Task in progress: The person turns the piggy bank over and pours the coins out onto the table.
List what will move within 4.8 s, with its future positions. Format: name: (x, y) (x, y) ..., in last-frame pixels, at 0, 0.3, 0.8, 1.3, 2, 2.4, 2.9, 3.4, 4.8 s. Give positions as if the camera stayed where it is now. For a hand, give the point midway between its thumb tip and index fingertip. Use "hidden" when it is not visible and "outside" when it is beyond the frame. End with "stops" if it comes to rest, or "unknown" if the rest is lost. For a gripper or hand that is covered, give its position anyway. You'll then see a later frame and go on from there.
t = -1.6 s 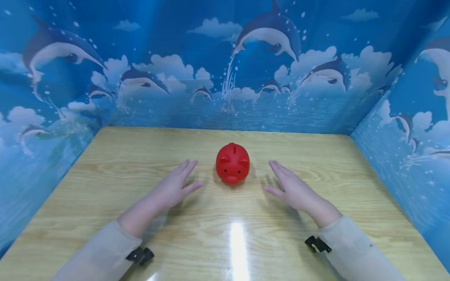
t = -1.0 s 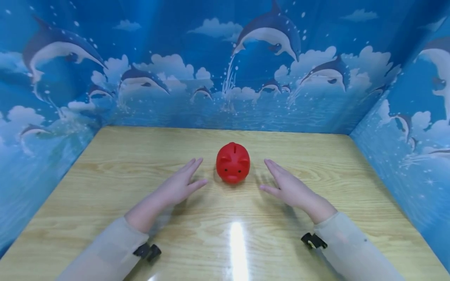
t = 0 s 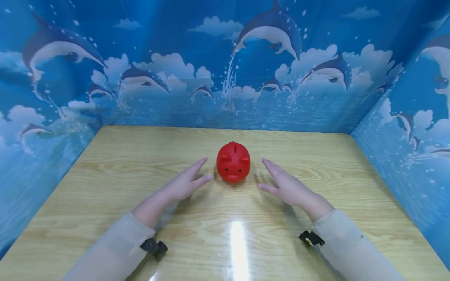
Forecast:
left hand: (210, 165) (213, 164) (215, 163) (222, 164) (225, 163) (225, 162) (228, 160) stops

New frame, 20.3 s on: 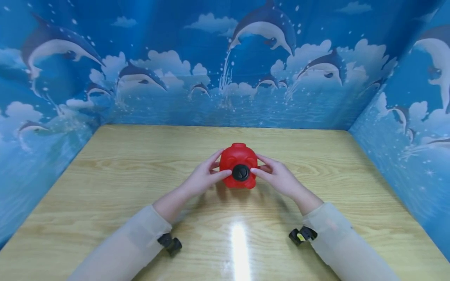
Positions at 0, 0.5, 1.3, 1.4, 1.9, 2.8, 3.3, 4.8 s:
left hand: (228, 160) (229, 160) (229, 162) (229, 162) (228, 164) (228, 165) (229, 163) (233, 170)

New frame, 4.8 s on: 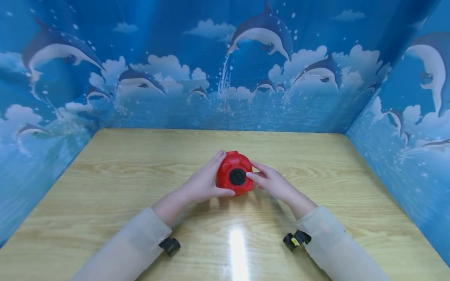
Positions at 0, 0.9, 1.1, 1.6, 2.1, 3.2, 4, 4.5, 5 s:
right hand: (247, 168) (244, 170) (241, 177) (241, 180) (240, 180) (243, 180) (239, 177) stops

